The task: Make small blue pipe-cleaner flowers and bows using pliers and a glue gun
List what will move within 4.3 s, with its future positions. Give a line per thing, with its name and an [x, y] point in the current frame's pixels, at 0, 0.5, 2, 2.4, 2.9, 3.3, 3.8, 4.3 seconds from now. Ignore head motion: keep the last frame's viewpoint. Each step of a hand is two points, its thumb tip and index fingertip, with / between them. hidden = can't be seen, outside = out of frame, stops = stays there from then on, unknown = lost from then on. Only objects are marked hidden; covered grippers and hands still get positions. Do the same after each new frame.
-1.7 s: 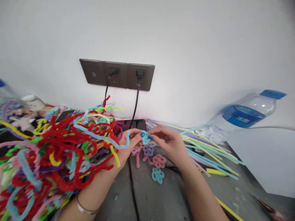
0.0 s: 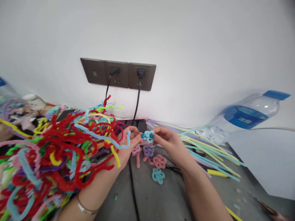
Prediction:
light blue pipe-cleaner flower: [148, 136] [150, 133] [150, 130] [148, 133] [147, 134] [146, 133] [146, 137] [145, 133]
left hand: [145, 134]/[137, 131] [148, 136]/[145, 134] [144, 130]/[142, 131] [146, 136]/[140, 131] [145, 135]/[141, 133] [144, 133]/[139, 131] [146, 134]/[142, 133] [144, 132]/[140, 130]
right hand: [149, 133]/[151, 137] [151, 129]/[152, 132] [151, 130]/[151, 129] [149, 131]/[150, 135] [148, 132]/[149, 133] [155, 126]/[149, 130] [147, 135]/[147, 136] [147, 134]/[148, 128]

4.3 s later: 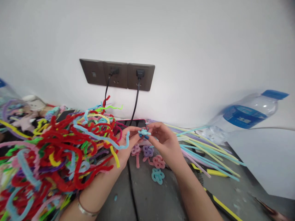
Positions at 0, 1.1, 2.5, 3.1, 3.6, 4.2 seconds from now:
left hand: [143, 132]/[139, 130] [142, 134]/[140, 128] [145, 133]/[141, 132] [149, 135]/[145, 134] [146, 135]/[142, 131] [148, 134]/[145, 134]
right hand: [147, 134]/[147, 129] [147, 135]/[146, 131] [147, 133]/[148, 138] [148, 132]/[149, 135] stops

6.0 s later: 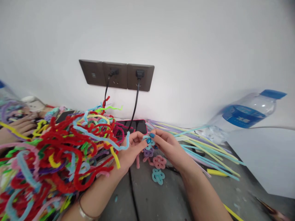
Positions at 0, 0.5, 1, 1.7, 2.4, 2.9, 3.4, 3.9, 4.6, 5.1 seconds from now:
left hand: [152, 140]/[146, 143] [151, 137]/[147, 138] [152, 140]/[147, 140] [149, 136]/[143, 137] [150, 137]/[146, 135] [150, 137]/[144, 137] [149, 140]/[144, 138] [151, 140]/[145, 139] [147, 135]/[140, 130] [143, 134]/[138, 131]
right hand: [149, 134]/[151, 142] [151, 131]/[150, 135] [148, 134]/[150, 144] [150, 130]/[150, 138] [152, 136]/[147, 136] [147, 136]/[148, 139] [149, 137]/[146, 138] [146, 137]/[147, 144] [148, 132]/[147, 137] [151, 127]/[150, 133]

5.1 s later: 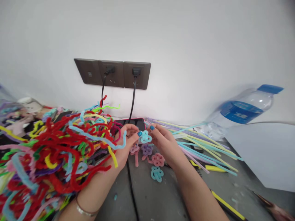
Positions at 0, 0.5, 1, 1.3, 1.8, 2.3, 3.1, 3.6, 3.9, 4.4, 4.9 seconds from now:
light blue pipe-cleaner flower: [145, 137] [146, 131] [146, 132] [147, 136] [148, 135] [146, 135] [147, 131] [146, 131] [145, 130] [143, 130] [143, 133]
left hand: [141, 133]/[136, 129] [147, 135]/[140, 129] [147, 135]/[143, 136] [148, 137]/[146, 140] [146, 136]/[144, 137] [147, 137]/[144, 138] [148, 135]/[144, 137] [145, 134]/[144, 135] [146, 134]/[144, 135] [147, 134]/[145, 136] [145, 133]/[143, 132]
right hand: [149, 126]/[148, 131] [146, 129]/[146, 131] [145, 131]/[145, 135] [146, 133]/[144, 136] [147, 130]/[146, 135] [145, 132]/[142, 135] [151, 125]/[146, 129] [147, 130]/[145, 129] [150, 126]/[146, 126] [148, 128]/[148, 134] [145, 131]/[147, 135]

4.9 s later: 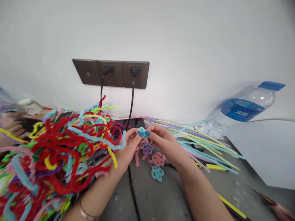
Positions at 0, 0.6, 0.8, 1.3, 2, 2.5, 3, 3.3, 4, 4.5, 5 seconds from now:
left hand: [145, 132]/[143, 132] [145, 133]/[142, 133] [144, 132]/[141, 132] [147, 134]/[144, 133] [142, 131]/[137, 132] [145, 132]/[141, 135] [146, 134]/[142, 133] [145, 133]/[140, 133] [138, 129]/[134, 131] [145, 132]/[143, 133] [144, 133]/[144, 136]
right hand: [145, 131]/[147, 135] [149, 128]/[147, 133] [146, 130]/[147, 133] [148, 128]/[148, 131] [144, 128]/[144, 130] [145, 128]/[147, 132] [145, 129]/[145, 133] [143, 131]/[146, 135] [138, 131]/[141, 134] [145, 130]/[143, 132] [145, 132]/[144, 132]

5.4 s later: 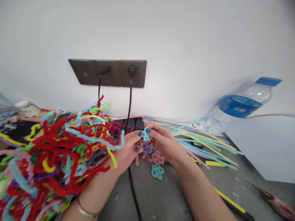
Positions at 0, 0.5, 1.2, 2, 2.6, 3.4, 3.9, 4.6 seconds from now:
light blue pipe-cleaner flower: [146, 135] [145, 134] [143, 131] [140, 130] [139, 132] [144, 134] [143, 133] [144, 131]
left hand: [145, 133]/[144, 136] [143, 131]/[143, 134] [144, 132]/[141, 130] [142, 131]/[137, 130] [140, 131]/[136, 130] [146, 134]/[142, 132] [146, 134]/[141, 132] [147, 136]/[140, 131]

